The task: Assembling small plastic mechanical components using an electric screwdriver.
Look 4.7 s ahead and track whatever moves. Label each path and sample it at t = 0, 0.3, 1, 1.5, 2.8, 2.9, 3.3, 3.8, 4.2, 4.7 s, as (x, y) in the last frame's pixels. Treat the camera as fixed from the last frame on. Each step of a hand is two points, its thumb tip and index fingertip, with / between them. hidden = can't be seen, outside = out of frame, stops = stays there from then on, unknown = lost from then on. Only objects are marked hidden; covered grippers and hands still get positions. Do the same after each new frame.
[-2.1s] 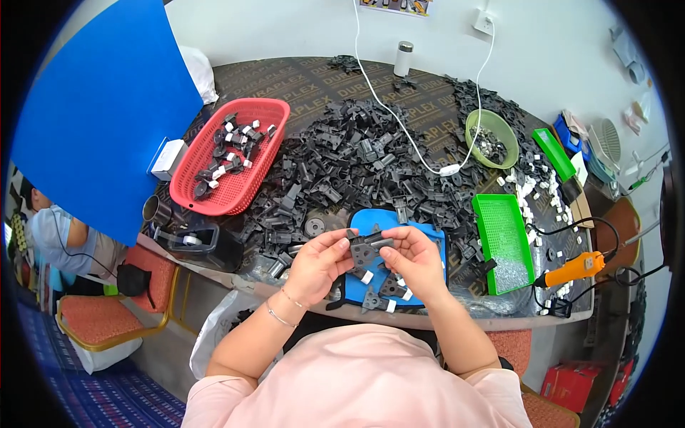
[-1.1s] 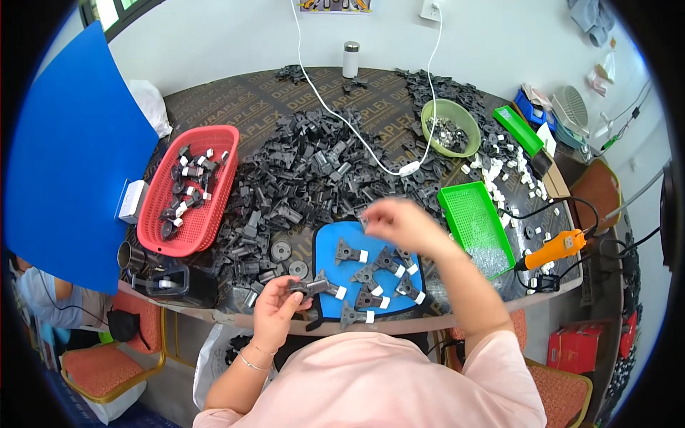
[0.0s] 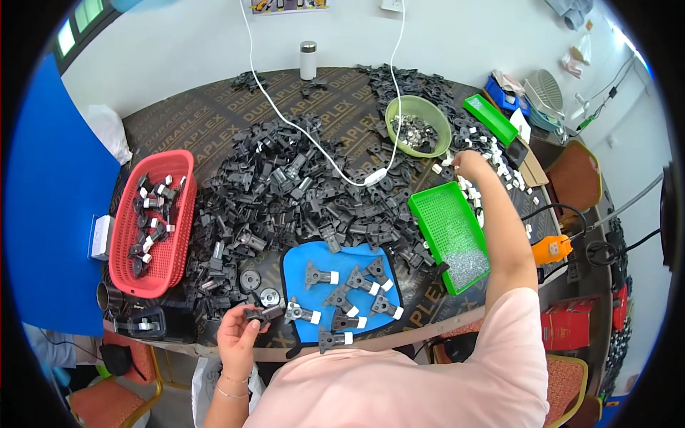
black triangular plastic bracket: (264, 315) (269, 317) (241, 306) (277, 288) (294, 262) (293, 261) (315, 252) (325, 254) (334, 256) (334, 256)
black triangular plastic bracket: hidden hidden hidden hidden hidden hidden hidden (332, 260) (304, 273) (298, 268)
small white plastic cap: (453, 160) (435, 171) (295, 281) hidden (307, 266) (306, 265) (334, 254) (347, 256) (359, 259) (359, 259)
left hand: (257, 322)/(252, 307) (260, 326)/(254, 311) (259, 300)/(253, 283) (287, 286)/(286, 269) (292, 260)/(286, 250) (292, 260)/(287, 251) (317, 250)/(316, 243) (317, 242)/(319, 237) (291, 273)/(295, 264) (281, 264)/(293, 256)
right hand: (455, 174)/(454, 165) (433, 177)/(439, 166) (299, 277)/(298, 274) (316, 261)/(303, 259) (366, 243)/(364, 236) (369, 235)/(369, 225) (352, 225)/(355, 210) (340, 268)/(334, 249) (368, 150)/(367, 147) (363, 153)/(361, 147)

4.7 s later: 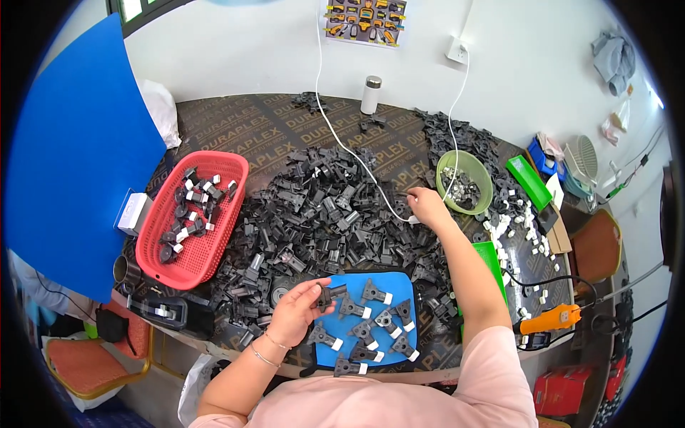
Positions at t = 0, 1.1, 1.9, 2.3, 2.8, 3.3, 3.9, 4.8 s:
black triangular plastic bracket: (332, 294) (345, 305) (341, 312) (338, 307) (315, 282) (340, 275) (348, 280) (359, 287)
small white plastic cap: hidden (385, 303) (377, 319) (377, 311) (348, 272) (350, 282) (355, 288) (364, 297)
left hand: (317, 287)/(329, 282) (333, 310)/(336, 295) (333, 321)/(335, 302) (330, 315)/(328, 296) (310, 291)/(310, 273) (340, 282)/(344, 267) (347, 280)/(351, 275) (353, 278)/(352, 269)
right hand: (409, 197)/(408, 190) (366, 301)/(366, 297) (352, 318)/(350, 307) (349, 310)/(349, 295) (350, 283)/(345, 271) (353, 289)/(352, 275) (385, 282)/(383, 267) (402, 313)/(401, 302)

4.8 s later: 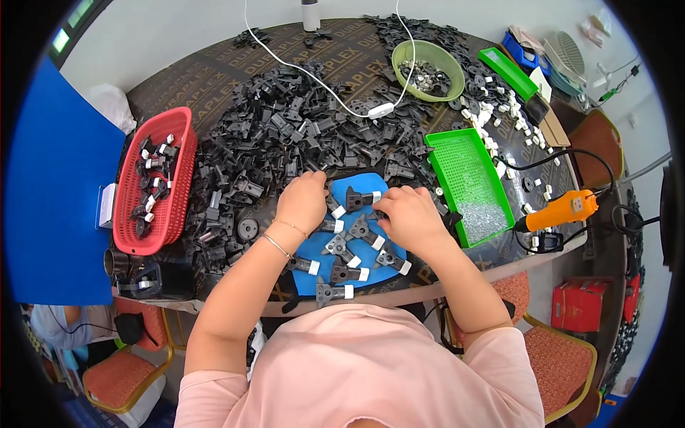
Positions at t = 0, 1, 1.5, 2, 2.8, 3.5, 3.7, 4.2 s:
bunch of small metal washers: hidden hidden hidden hidden hidden hidden (432, 74) (314, 257)
left hand: (322, 193)/(320, 184) (323, 303)/(319, 283) (298, 278)/(296, 259) (295, 261)/(297, 247) (289, 291)/(282, 280) (294, 295)/(284, 284) (293, 291)/(285, 280) (303, 237)/(336, 238)
right hand: (384, 222)/(380, 210) (371, 279)/(365, 264) (359, 273)/(354, 256) (351, 265)/(348, 249) (430, 124)/(424, 117) (429, 87)/(431, 86) (430, 77)/(434, 73) (325, 266)/(317, 259)

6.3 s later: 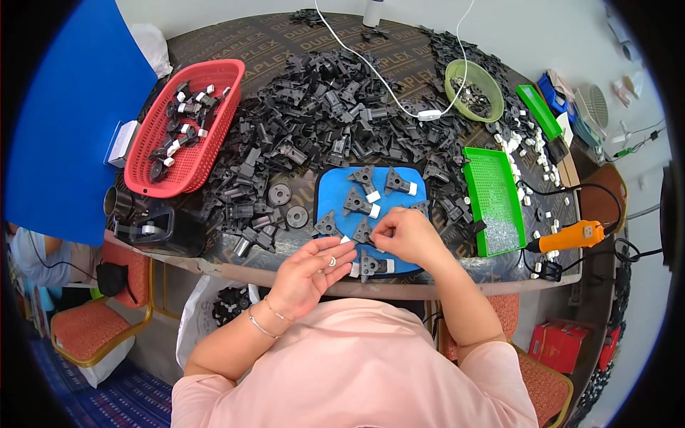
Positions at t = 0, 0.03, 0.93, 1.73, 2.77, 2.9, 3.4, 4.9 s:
bunch of small metal washers: (332, 261) (331, 261) (314, 266) (283, 271) (316, 260) (319, 261) (297, 250) hidden
left hand: (330, 254)/(341, 240) (329, 254)/(340, 240) (315, 256)/(328, 235) (286, 251)/(295, 237) (304, 254)/(320, 252) (310, 258)/(322, 256) (291, 253)/(300, 245) (304, 238)/(314, 235)
right hand: (378, 240)/(380, 238) (377, 239)/(379, 237) (336, 265)/(326, 254) (337, 226)/(342, 217) (321, 267)/(313, 249) (323, 268)/(314, 250) (343, 274)/(337, 260) (385, 277)/(375, 269)

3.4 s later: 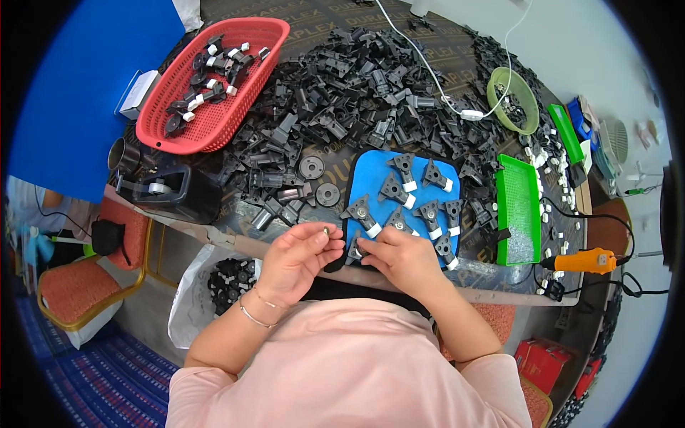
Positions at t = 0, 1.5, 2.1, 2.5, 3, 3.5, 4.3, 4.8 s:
bunch of small metal washers: hidden hidden hidden (498, 109) (439, 139) (347, 254) (331, 250) (311, 249)
left hand: (318, 234)/(329, 226) (338, 220)/(347, 218) (323, 259)/(318, 243) (327, 264)/(314, 240) (344, 262)/(335, 231) (335, 229)/(360, 236) (346, 255)/(353, 240) (331, 248)/(336, 235)
right hand: (366, 262)/(363, 247) (408, 271)/(401, 262) (508, 113)/(510, 109) (500, 114)/(500, 112) (439, 143)/(440, 136) (361, 251)/(350, 238) (410, 169)/(418, 161) (407, 161)/(415, 148)

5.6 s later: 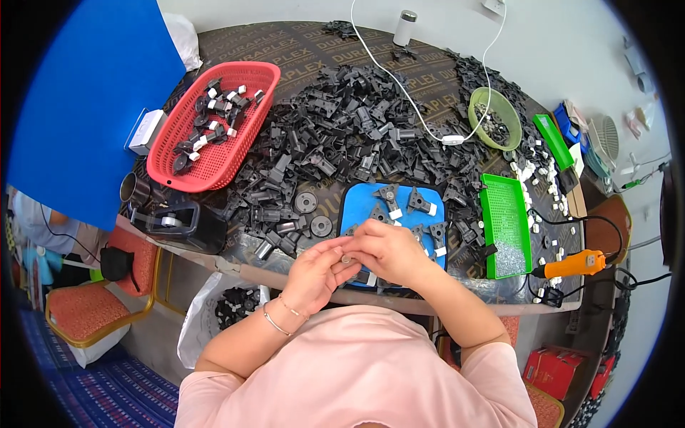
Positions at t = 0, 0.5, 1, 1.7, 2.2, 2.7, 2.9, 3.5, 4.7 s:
bunch of small metal washers: (345, 260) (330, 259) (330, 259) (329, 266) (331, 262) (332, 258) hidden hidden hidden
left hand: (338, 247)/(349, 239) (336, 261)/(344, 242) (333, 261)/(342, 242) (331, 249)/(346, 236) (328, 258)/(343, 245) (310, 231)/(352, 234) (315, 228)/(367, 234) (308, 236)/(346, 239) (311, 277)/(293, 251)
right hand: (351, 255)/(348, 248) (382, 218)/(383, 214) (382, 217)/(387, 211) (362, 250)/(360, 243) (420, 199)/(425, 196) (409, 202)/(409, 195) (350, 266)/(347, 252) (441, 234)/(443, 234) (487, 129)/(488, 127)

